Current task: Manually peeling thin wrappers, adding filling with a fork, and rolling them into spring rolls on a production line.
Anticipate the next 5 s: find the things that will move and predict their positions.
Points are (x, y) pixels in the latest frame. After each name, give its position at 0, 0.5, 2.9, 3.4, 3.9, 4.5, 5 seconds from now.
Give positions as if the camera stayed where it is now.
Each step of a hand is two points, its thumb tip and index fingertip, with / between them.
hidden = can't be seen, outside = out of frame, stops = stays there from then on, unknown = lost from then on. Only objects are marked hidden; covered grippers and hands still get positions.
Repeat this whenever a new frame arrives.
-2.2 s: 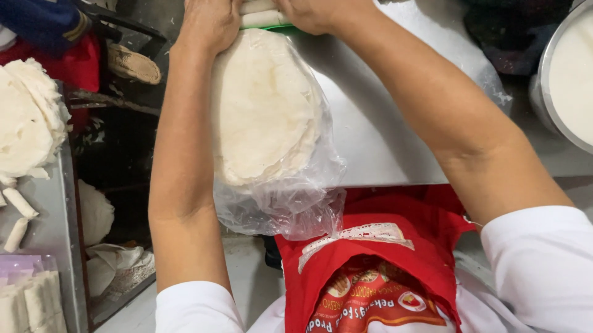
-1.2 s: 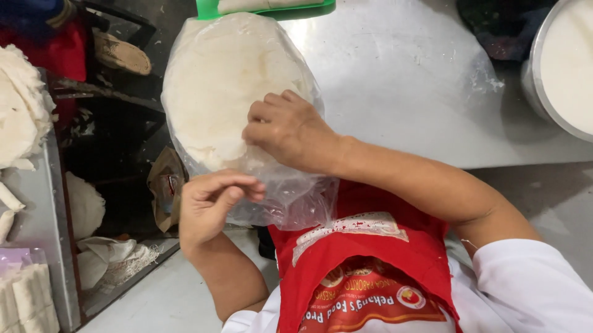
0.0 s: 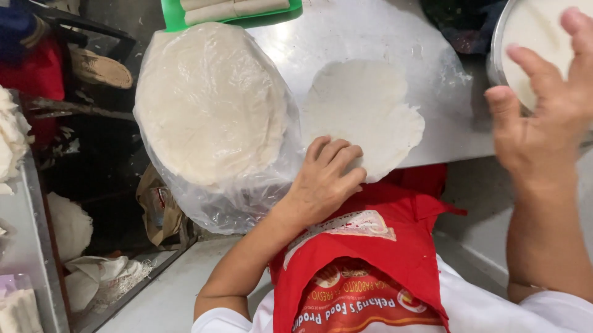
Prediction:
metal fork: hidden hidden hidden hidden (490, 40) (417, 137) (385, 144)
dollop of brown filling: hidden hidden hidden hidden (429, 25) (359, 144) (354, 143)
left hand: (357, 168)/(355, 174) (349, 165)/(353, 174) (356, 173)/(353, 174) (357, 172)/(355, 173) (341, 155)/(347, 173) (349, 153)/(348, 159) (345, 165)/(346, 170)
right hand: (489, 90)/(503, 49) (330, 129)/(332, 72) unknown

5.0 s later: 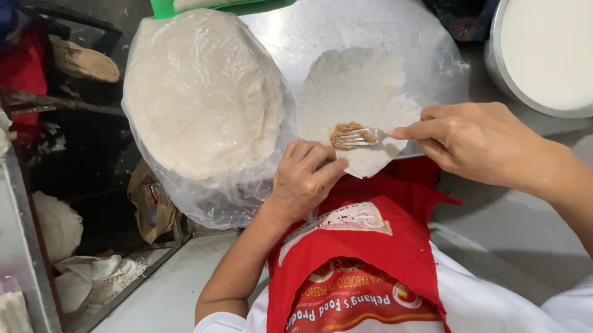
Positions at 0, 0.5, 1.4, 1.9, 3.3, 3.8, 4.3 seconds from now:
thin spring roll wrapper: (357, 110) (358, 110) (362, 116) (370, 95) (359, 86) (343, 85) (346, 84)
left hand: (342, 157)/(343, 162) (344, 159)/(344, 164) (344, 159)/(344, 167) (348, 101)/(350, 92) (338, 108)/(371, 105) (317, 117)/(330, 114) (325, 116)/(333, 117)

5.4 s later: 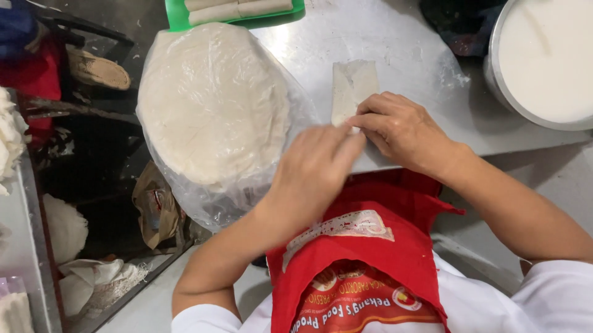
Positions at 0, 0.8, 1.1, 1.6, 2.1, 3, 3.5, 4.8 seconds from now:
left hand: (344, 141)/(354, 141) (332, 121)/(356, 117) (340, 130)/(358, 122) (344, 127)/(357, 130) (344, 126)/(357, 133) (355, 125)/(360, 125) (349, 127)/(352, 104) (354, 101)/(342, 107)
right hand: (365, 122)/(350, 123) (528, 79)/(484, 55) (507, 90)/(462, 63) (444, 65)/(411, 48) (459, 70)/(424, 58) (378, 63)/(337, 63) (361, 131)/(363, 123) (363, 105)/(365, 104)

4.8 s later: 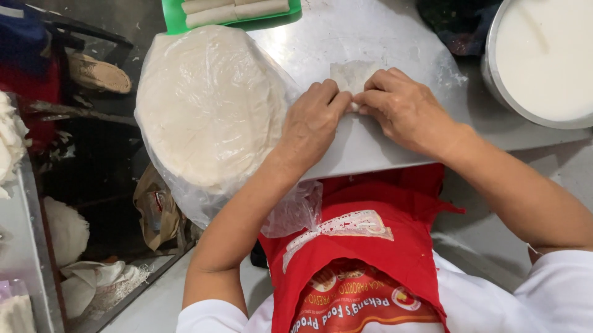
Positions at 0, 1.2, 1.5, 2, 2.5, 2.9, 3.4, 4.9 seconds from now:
thin spring roll wrapper: (358, 93) (355, 86) (355, 81) (358, 71) (355, 62) (355, 49) (367, 124) hidden
left hand: (350, 102)/(339, 108) (322, 89)/(337, 94) (322, 83)/(331, 91) (318, 80)/(337, 76) (319, 63)/(338, 58) (340, 58)/(339, 42) (344, 124)/(348, 116) unknown
right hand: (360, 106)/(361, 105) (370, 89)/(359, 83) (373, 77)/(365, 77) (376, 70)/(365, 63) (383, 58)/(366, 52) (367, 55)/(358, 33) (360, 155)/(342, 139) unknown

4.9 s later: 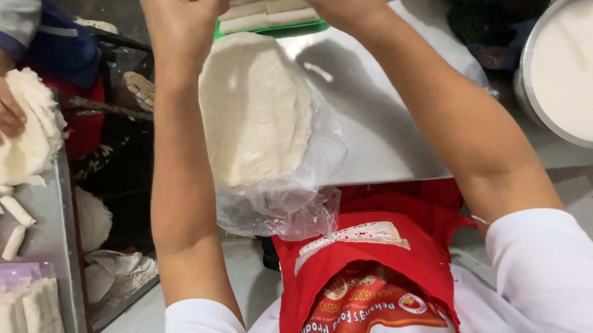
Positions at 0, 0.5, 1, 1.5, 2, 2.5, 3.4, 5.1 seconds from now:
clear plastic bag: (271, 153) (271, 153) (271, 153) (253, 148) (247, 148) (246, 148) (236, 154) (251, 150)
small stack of round wrappers: hidden hidden hidden (238, 110) (245, 109) (245, 111) (265, 106) (491, 79)

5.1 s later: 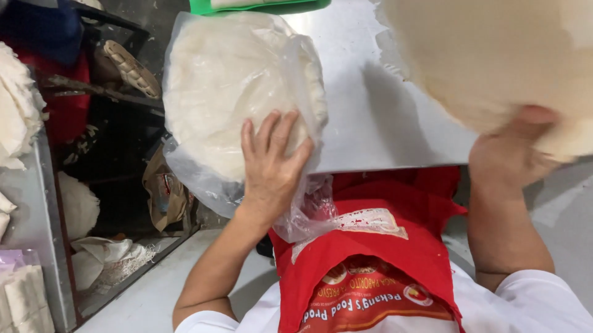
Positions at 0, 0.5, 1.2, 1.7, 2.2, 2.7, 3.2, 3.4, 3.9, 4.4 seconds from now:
clear plastic bag: (246, 134) (241, 136) (238, 155) stops
small stack of round wrappers: (496, 65) (420, 81) (238, 88) (274, 89) (301, 69) (318, 75) (318, 86) (323, 92) (298, 86) (294, 88)
thin spring roll wrapper: hidden hidden hidden hidden hidden hidden (329, 67) (332, 64) (368, 51) (384, 71)
left hand: (310, 146)/(308, 141) (320, 165)/(318, 169) (270, 178)/(275, 170) (221, 68)/(211, 80) (248, 98)/(250, 94) (252, 99)/(260, 96) (307, 114)/(234, 55) (313, 121)/(246, 58) (282, 111)/(278, 73) (265, 108)/(252, 62)
right hand: (523, 119)/(553, 111) (457, 104)/(451, 87) (323, 138)/(307, 112) (314, 95)/(318, 61) (308, 127)/(299, 102) (324, 124)/(328, 108) (341, 83)/(338, 81) (346, 76)/(333, 71) (379, 41)/(383, 46) (390, 25)/(393, 28)

